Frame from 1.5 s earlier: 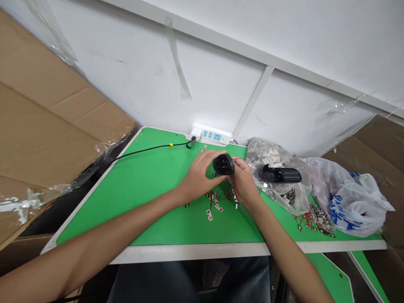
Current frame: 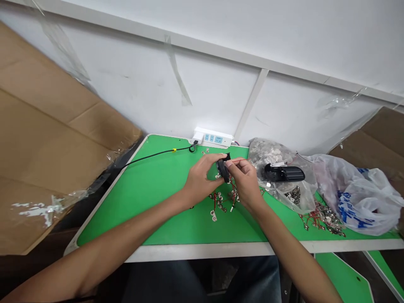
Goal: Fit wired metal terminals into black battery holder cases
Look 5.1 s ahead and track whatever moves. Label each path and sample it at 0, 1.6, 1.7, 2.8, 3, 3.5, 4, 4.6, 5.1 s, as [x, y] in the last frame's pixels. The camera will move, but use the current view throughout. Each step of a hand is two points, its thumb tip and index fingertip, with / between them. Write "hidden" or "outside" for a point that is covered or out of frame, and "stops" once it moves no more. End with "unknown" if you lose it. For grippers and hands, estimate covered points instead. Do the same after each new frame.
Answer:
black battery holder case: [223, 168] [215, 179] [215, 182] [217, 177] [217, 178] [217, 177] [216, 180] [216, 182] [213, 166]
metal terminal with red and black wires: [233, 190] [214, 166] [214, 165] [213, 169] [212, 170] [210, 166] [205, 165] [203, 161] [202, 157]
left hand: [224, 175]/[226, 157] [222, 169]/[223, 168] [222, 174]/[225, 172] [220, 179]/[226, 159] [220, 179]/[226, 158] [220, 178]/[224, 159] [220, 178]/[221, 164] [220, 177]/[222, 166] [214, 163]/[213, 149]
right hand: [227, 161]/[227, 165] [219, 167]/[222, 157] [220, 166]/[222, 157] [221, 182]/[224, 152] [220, 182]/[224, 152] [220, 181]/[222, 152] [221, 182]/[219, 156] [220, 181]/[219, 157] [219, 174]/[228, 148]

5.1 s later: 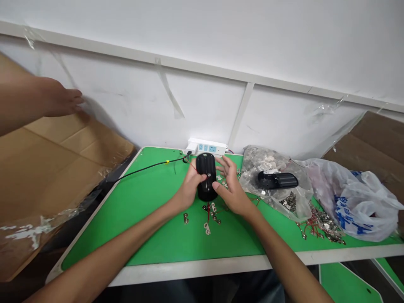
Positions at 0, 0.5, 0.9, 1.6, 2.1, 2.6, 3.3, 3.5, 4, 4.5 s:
black battery holder case: [206, 177] [207, 168] [206, 168] [215, 173] [214, 174] [216, 176] stops
metal terminal with red and black wires: [195, 168] [192, 170] [192, 175] [225, 170] [223, 168] [224, 170] [228, 189] [227, 190] [227, 196] [224, 197]
left hand: [207, 174]/[207, 159] [209, 179]/[208, 159] [217, 179]/[214, 169] [220, 186]/[215, 159] [218, 184]/[216, 162] [221, 188]/[220, 165] [218, 186]/[219, 165] [218, 186]/[218, 165] [217, 187]/[219, 167] [213, 185]/[220, 165]
right hand: [212, 185]/[221, 158] [212, 177]/[212, 167] [214, 172]/[212, 167] [220, 169]/[219, 174] [219, 169]/[218, 174] [218, 172]/[220, 177] [222, 169]/[222, 170] [220, 170]/[220, 171] [218, 172]/[219, 175] [218, 172]/[217, 174]

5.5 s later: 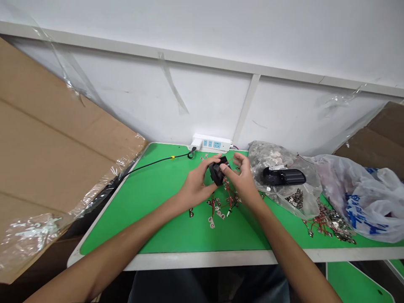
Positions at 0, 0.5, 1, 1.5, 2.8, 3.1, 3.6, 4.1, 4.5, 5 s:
black battery holder case: [217, 172] [220, 176] [220, 175] [221, 178] [194, 154] [195, 160] [197, 167] [199, 180] [203, 186] [208, 189]
metal terminal with red and black wires: [228, 192] [232, 196] [237, 190] [236, 193] [204, 133] [209, 147] [212, 161] hidden hidden hidden
small metal terminal plate: hidden hidden hidden hidden hidden hidden [213, 179] [218, 178] [222, 171] [217, 168]
left hand: [221, 180]/[221, 162] [223, 183]/[225, 166] [227, 184]/[221, 171] [225, 187]/[222, 175] [202, 149]/[200, 152] [193, 143]/[198, 153] [201, 151]/[201, 157] [205, 155]/[204, 164] [211, 160]/[212, 168] [214, 165]/[214, 172]
right hand: [222, 166]/[232, 156] [222, 167]/[222, 164] [232, 158]/[219, 164] [234, 159]/[220, 164] [212, 223]/[208, 185] [215, 191]/[212, 179] [217, 181]/[212, 181] [220, 180]/[217, 183] [226, 171]/[224, 171] [220, 171]/[219, 169]

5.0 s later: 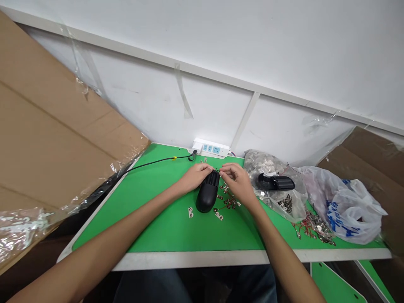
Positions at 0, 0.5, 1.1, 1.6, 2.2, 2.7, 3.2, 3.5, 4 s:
black battery holder case: [208, 191] [210, 194] [209, 197] [209, 195] [209, 196] [210, 196] [210, 196] stops
right hand: [221, 173]/[220, 172] [221, 175]/[219, 174] [219, 177]/[217, 177] [221, 175]/[220, 176] [221, 177]/[220, 179] [221, 173]/[222, 178] [220, 173]/[225, 183] stops

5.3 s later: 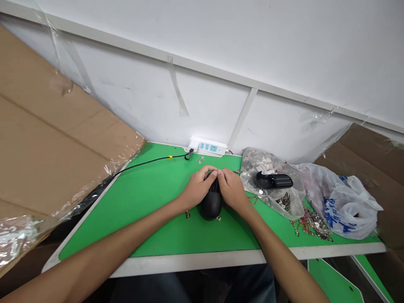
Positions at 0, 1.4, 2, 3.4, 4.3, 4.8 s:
black battery holder case: [211, 198] [200, 198] [210, 201] [213, 198] [213, 203] [212, 193]
left hand: [218, 172]/[219, 173] [217, 176]/[215, 178] [222, 174]/[219, 174] [221, 196]/[224, 190] [218, 202]/[221, 200] [217, 191]/[220, 184]
right hand: [219, 171]/[220, 182] [218, 187]/[216, 181] [223, 183]/[225, 190] [222, 199]/[223, 198] [220, 202]/[224, 205] [218, 193]/[218, 193]

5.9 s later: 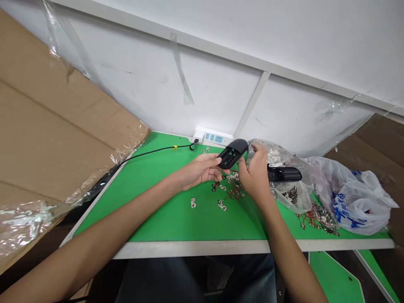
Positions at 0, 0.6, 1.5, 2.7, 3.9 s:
black battery holder case: [232, 154] [232, 146] [232, 149] [228, 148] [225, 149]
left hand: [224, 160]/[227, 161] [224, 166]/[226, 153] [224, 171]/[225, 161] [223, 171]/[219, 168] [222, 164]/[224, 163]
right hand: [243, 159]/[249, 146] [225, 170]/[224, 169] [223, 173]/[225, 174] [223, 173]/[223, 176] [225, 165]/[224, 172]

